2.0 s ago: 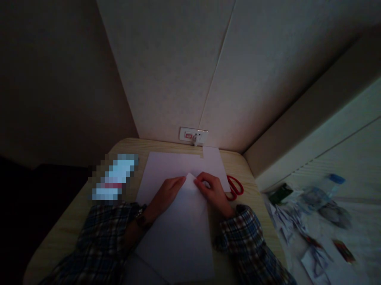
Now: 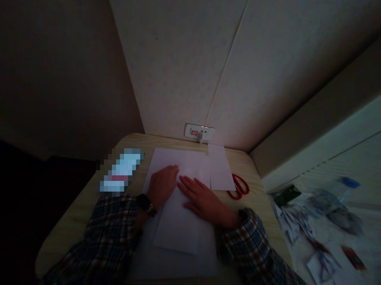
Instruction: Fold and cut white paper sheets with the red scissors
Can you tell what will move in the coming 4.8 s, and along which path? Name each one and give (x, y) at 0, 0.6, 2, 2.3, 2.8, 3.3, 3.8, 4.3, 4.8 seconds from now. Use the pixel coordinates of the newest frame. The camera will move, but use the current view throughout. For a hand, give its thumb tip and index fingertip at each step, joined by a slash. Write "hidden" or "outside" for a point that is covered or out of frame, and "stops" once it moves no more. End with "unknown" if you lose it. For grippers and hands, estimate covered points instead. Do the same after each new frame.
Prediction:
creased white paper sheet: (183, 209) (184, 206) (181, 207) (181, 207) (182, 207) (183, 198) (184, 199) (186, 204) (190, 201)
right hand: (185, 206)/(178, 185) (191, 230)/(173, 215) (185, 195)/(196, 175) (185, 193)/(196, 174) (185, 238)/(187, 204) (201, 183)/(207, 167) (198, 171)/(202, 175) (206, 167)/(206, 173) (204, 167)/(205, 180)

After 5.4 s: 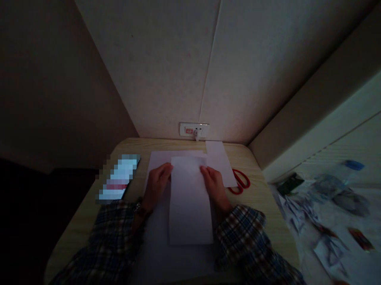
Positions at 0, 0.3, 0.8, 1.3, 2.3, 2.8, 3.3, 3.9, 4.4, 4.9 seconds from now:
creased white paper sheet: (190, 198) (188, 190) (186, 185) (186, 184) (191, 177) (179, 169) (175, 166) stops
left hand: (173, 167)/(169, 178) (178, 171)/(173, 183) (173, 168)/(167, 181) (172, 167)/(166, 180) (177, 170)/(173, 182) (166, 164)/(162, 175) (164, 162)/(160, 174) stops
right hand: (201, 167)/(203, 179) (204, 165)/(203, 176) (200, 168)/(203, 179) (199, 169)/(202, 180) (202, 168)/(202, 176) (229, 165)/(229, 167) (236, 180)/(237, 175) (235, 188)/(235, 178) (240, 180)/(237, 178) (243, 175)/(242, 173)

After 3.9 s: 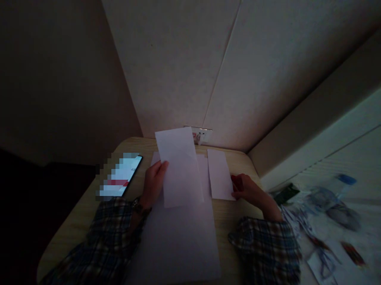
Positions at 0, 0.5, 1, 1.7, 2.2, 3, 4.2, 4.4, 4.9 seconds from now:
creased white paper sheet: (180, 168) (180, 168) (178, 167) (176, 166) (180, 169) (190, 164) (195, 164) (193, 164) (162, 145)
red-handled scissors: (235, 187) (238, 186) (243, 185) (257, 184) (205, 177) (216, 172) (212, 176) (209, 176) (197, 180)
left hand: (168, 162)/(165, 173) (169, 163)/(166, 174) (168, 162)/(165, 173) (165, 162)/(163, 173) (166, 164)/(163, 176) (178, 171)/(181, 171) (183, 173)/(185, 171) (182, 172)/(184, 177) (158, 158)/(160, 157)
right hand: (234, 193)/(235, 184) (239, 186)/(236, 184) (242, 181)/(241, 180) (259, 183)/(255, 175) (203, 181)/(206, 176) (205, 178)/(213, 178) (206, 180)/(215, 178) (205, 179)/(213, 178) (211, 177)/(198, 194)

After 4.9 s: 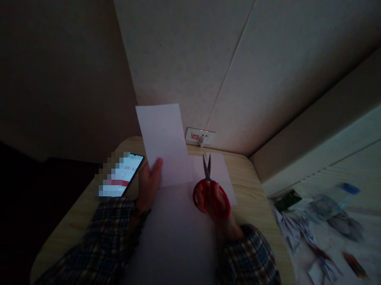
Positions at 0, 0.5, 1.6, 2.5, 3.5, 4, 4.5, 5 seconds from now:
creased white paper sheet: (166, 146) hidden (161, 144) (157, 144) (158, 144) (159, 145) stops
red-handled scissors: (210, 188) (198, 204) (196, 198) stops
right hand: (214, 181)/(200, 197) (207, 197)/(193, 226) (206, 188)/(186, 207) (210, 190)/(189, 207) stops

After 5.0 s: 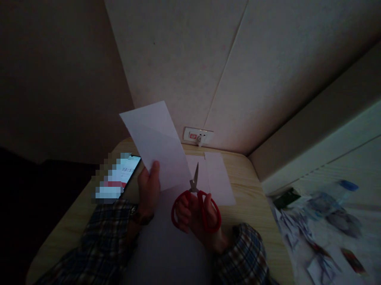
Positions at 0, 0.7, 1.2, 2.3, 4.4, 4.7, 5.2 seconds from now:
creased white paper sheet: (158, 146) (158, 146) (159, 146) (160, 148) (149, 140) stops
left hand: (157, 162)/(161, 161) (157, 162)/(162, 162) (158, 162)/(162, 162) (159, 163)/(163, 163) (145, 156)/(148, 156) (148, 157)/(150, 157) (144, 158)/(146, 156)
right hand: (210, 189)/(186, 207) (210, 190)/(185, 208) (210, 191)/(186, 207) (210, 190)/(191, 206) (213, 195)/(193, 217) stops

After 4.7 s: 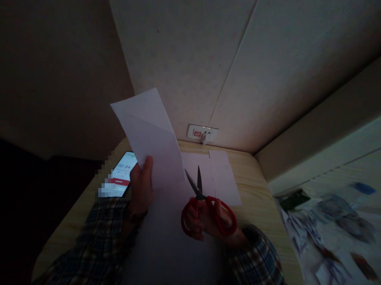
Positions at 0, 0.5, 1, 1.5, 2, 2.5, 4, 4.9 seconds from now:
right hand: (220, 197)/(199, 219) (217, 198)/(197, 220) (218, 194)/(197, 214) (213, 195)/(195, 216) (216, 195)/(198, 212) (214, 195)/(195, 217) (215, 194)/(196, 215) (212, 197)/(195, 219)

